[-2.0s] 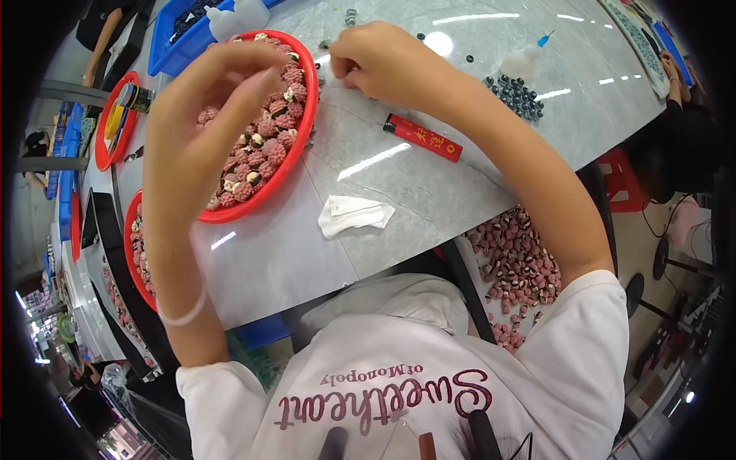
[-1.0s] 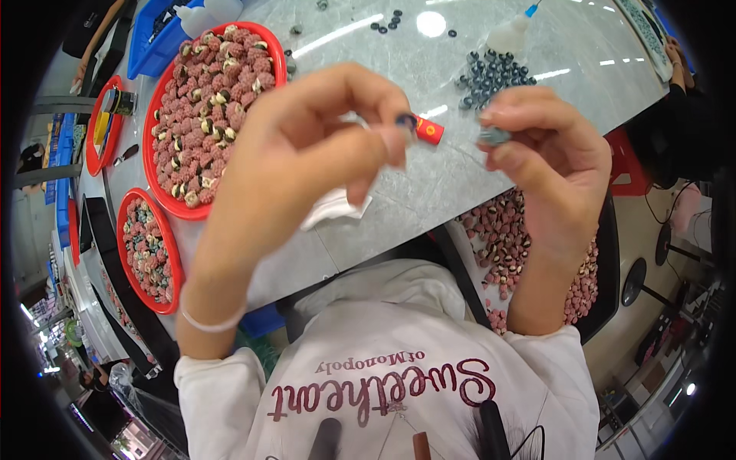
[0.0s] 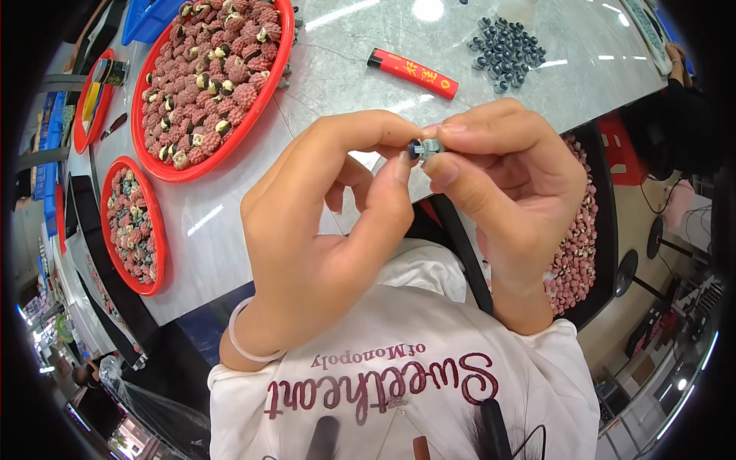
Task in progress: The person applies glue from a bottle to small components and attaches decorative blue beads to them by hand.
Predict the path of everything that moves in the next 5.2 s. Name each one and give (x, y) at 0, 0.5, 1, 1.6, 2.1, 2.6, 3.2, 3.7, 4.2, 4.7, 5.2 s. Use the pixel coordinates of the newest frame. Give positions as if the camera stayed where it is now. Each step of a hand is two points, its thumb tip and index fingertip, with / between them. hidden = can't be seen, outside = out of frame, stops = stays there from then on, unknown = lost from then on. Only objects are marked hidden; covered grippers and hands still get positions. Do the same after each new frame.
grey-green plastic stem piece: (431, 148) (420, 172) (444, 178) hidden hidden hidden hidden hidden hidden hidden hidden
dark blue ring bead: (414, 149) (412, 179) (434, 189) (556, 94) hidden hidden hidden hidden hidden hidden hidden
grey-green plastic stem piece: outside outside outside outside outside (423, 16) (583, 128) (468, 148) (446, 210) (460, 185) hidden
dark blue ring bead: outside outside outside outside outside outside (400, 36) (426, 143) (435, 211) (451, 196) (548, 82)
left hand: (388, 166)/(394, 132) (407, 190)/(393, 163) (414, 194)/(410, 172) (345, 153)/(350, 106) (169, 169)/(155, 141) (283, 7)/(290, 2) outside (413, 145)/(407, 124) (435, 242)/(411, 184) (447, 202)/(438, 173) (269, 155)/(253, 120)
right hand: (440, 168)/(455, 138) (421, 191)/(437, 165) (442, 202)/(470, 176) (558, 103)/(558, 85) (536, 19)/outside outside (590, 138)/(589, 118) (456, 177)/(499, 132) (443, 233)/(479, 222) (467, 210)/(487, 183) (550, 92)/(549, 76)

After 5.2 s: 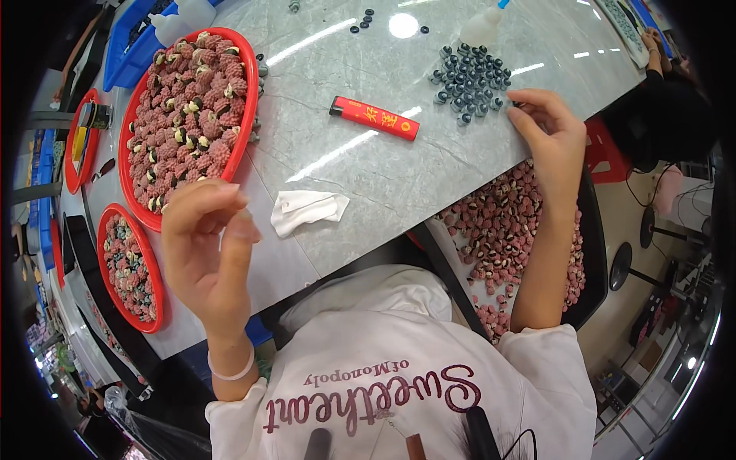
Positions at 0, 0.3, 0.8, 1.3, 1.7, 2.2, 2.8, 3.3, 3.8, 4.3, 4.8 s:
grey-green plastic stem piece: hidden hidden hidden (549, 189) (546, 180) (425, 214) (394, 289) (394, 271) hidden hidden hidden
dark blue ring bead: (260, 56) (260, 56) (260, 56) (291, 90) (332, 138) (409, 233) (369, 280) (387, 277) (506, 97) hidden hidden
left hand: (244, 219)/(225, 190) (163, 234)/(145, 212) (173, 119)/(186, 97) (267, 38)/(264, 36) (263, 47)/(261, 42) (406, 243)/(391, 220) (377, 290)/(359, 290) (382, 272)/(373, 269) (255, 234)/(242, 210) (199, 222)/(186, 200) (330, 14)/(333, 7)
right hand: (517, 114)/(516, 97) (543, 70)/(544, 49) (333, 71)/(335, 61) (558, 200)/(551, 176) (557, 189)/(549, 164) (426, 244)/(451, 191) (398, 317)/(418, 278) (410, 284)/(419, 250) (511, 105)/(511, 89) (273, 98)/(283, 82) (471, 90)/(470, 70)

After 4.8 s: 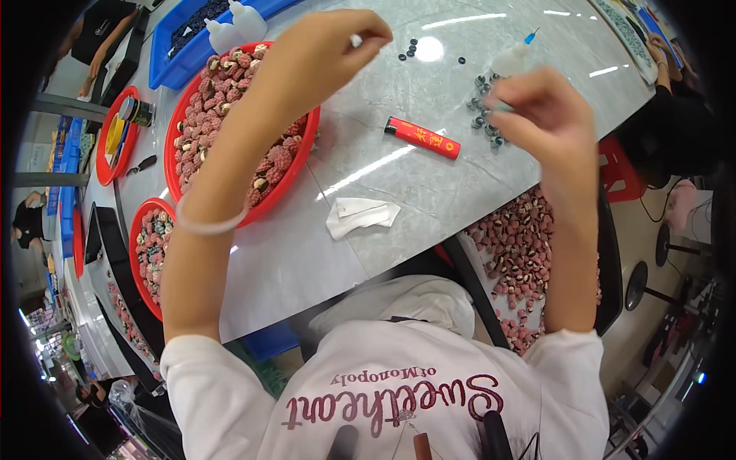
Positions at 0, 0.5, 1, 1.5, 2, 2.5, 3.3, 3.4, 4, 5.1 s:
grey-green plastic stem piece: (497, 105) (557, 178) (465, 210) (452, 243) (447, 245) hidden hidden hidden hidden hidden
dark blue ring bead: (403, 58) (420, 104) (449, 212) (447, 249) (443, 253) (556, 140) hidden hidden hidden hidden
grey-green plastic stem piece: hidden hidden hidden hidden hidden hidden hidden hidden (529, 147) (438, 246)
dark blue ring bead: hidden hidden (392, 74) (392, 74) (392, 74) (392, 74) hidden hidden hidden (430, 255)
left hand: (388, 43)/(390, 36) (413, 58)/(405, 49) (432, 209)/(432, 198) (439, 248)/(429, 227) (449, 265)/(430, 237) (320, 207)/(298, 175) (240, 214)/(238, 193) (239, 209)/(242, 191) (348, 43)/(346, 42) (422, 266)/(412, 235)
right hand: (506, 117)/(506, 100) (561, 183)/(558, 163) (466, 228)/(485, 196) (446, 264)/(477, 247) (451, 255)/(461, 235) (556, 147)/(557, 133) (337, 62)/(332, 49) (330, 63)/(326, 53) (540, 150)/(533, 134) (444, 258)/(448, 224)

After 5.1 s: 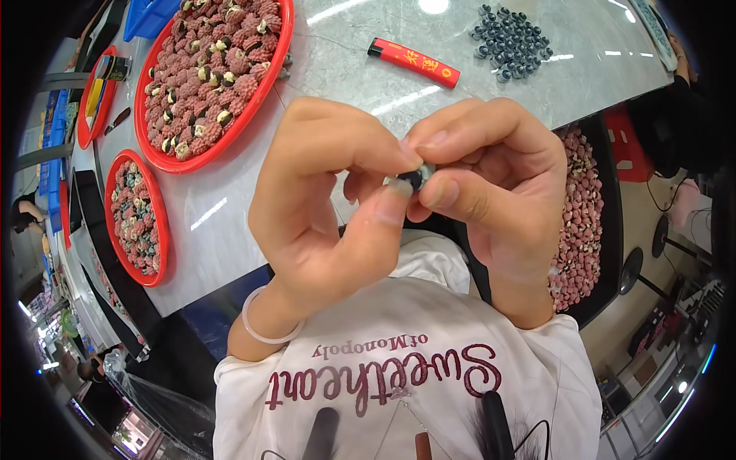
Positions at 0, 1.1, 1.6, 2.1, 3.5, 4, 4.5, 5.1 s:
grey-green plastic stem piece: (424, 174) (403, 202) (397, 223) hidden hidden hidden hidden hidden
dark blue ring bead: (409, 179) (362, 211) (361, 235) (428, 189) hidden hidden hidden hidden
left hand: (401, 202)/(387, 156) (398, 228)/(359, 190) (405, 250)/(356, 202) (413, 210)/(417, 175) (211, 164)/(212, 134) (200, 175)/(200, 149) (207, 191)/(214, 174) (219, 155)/(233, 135)
right hand: (433, 192)/(440, 144) (408, 223)/(427, 186) (413, 242)/(416, 195) (444, 202)/(447, 170) (315, 109)/(290, 91) outside (305, 33)/(305, 2) (318, 14)/outside

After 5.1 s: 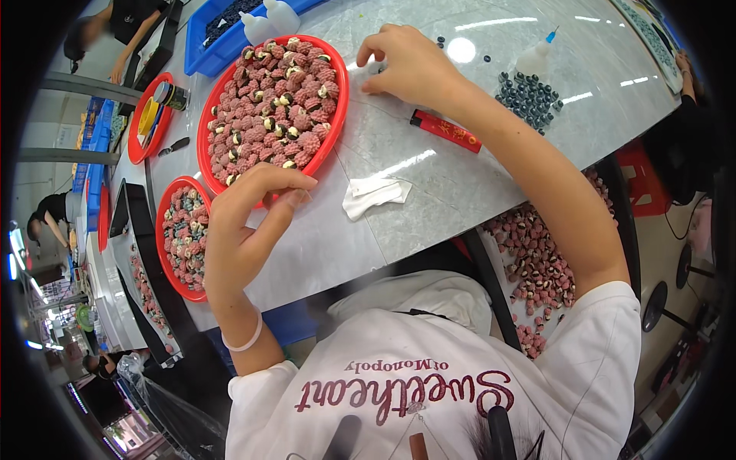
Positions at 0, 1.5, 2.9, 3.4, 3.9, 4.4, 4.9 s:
grey-green plastic stem piece: hidden (566, 173) (475, 231) (471, 240) (472, 229) hidden hidden
left hand: (293, 199)/(306, 185) (441, 50)/(438, 44) (460, 230)/(456, 215) (441, 228)/(457, 225) (465, 234)/(461, 214) (407, 215)/(409, 190) (326, 214)/(327, 193)
right hand: (367, 80)/(367, 63) (578, 176)/(570, 161) (475, 238)/(496, 233) (468, 250)/(493, 245) (477, 239)/(489, 245) (560, 146)/(561, 132) (524, 99)/(522, 84)

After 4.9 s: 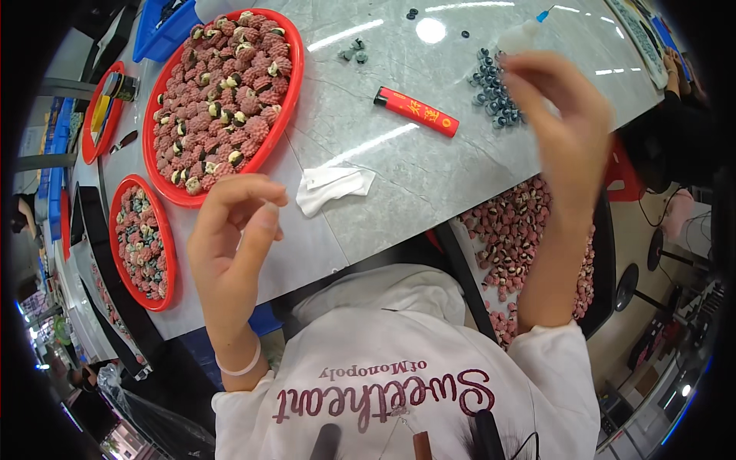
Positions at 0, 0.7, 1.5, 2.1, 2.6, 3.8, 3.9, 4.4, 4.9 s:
grey-green plastic stem piece: hidden (530, 175) (524, 177) (469, 273) (491, 230) hidden hidden hidden hidden
dark blue ring bead: (411, 16) (411, 16) (466, 187) (454, 273) (479, 236) hidden hidden hidden hidden
grey-green plastic stem piece: (358, 45) (358, 45) (358, 45) (358, 45) (358, 45) (421, 57) (442, 69) (537, 151) (417, 234)
dark blue ring bead: (414, 11) (414, 11) (414, 11) (414, 11) (414, 11) (414, 11) (414, 11) (414, 72) (408, 210)
left hand: (275, 215)/(276, 191) (405, 5)/(400, 1) (454, 186)/(439, 175) (445, 279)/(424, 251) (438, 283)/(425, 239) (386, 11)/(384, 8) (401, 10)/(398, 2) (418, 22)/(404, 12) (379, 217)/(388, 195)
right hand: (509, 80)/(507, 63) (533, 181)/(540, 167) (535, 192)/(529, 151) (465, 278)/(501, 273) (505, 227)/(515, 208) (443, 70)/(427, 61) (489, 99)/(472, 90) (547, 157)/(538, 140) (431, 244)/(435, 208)

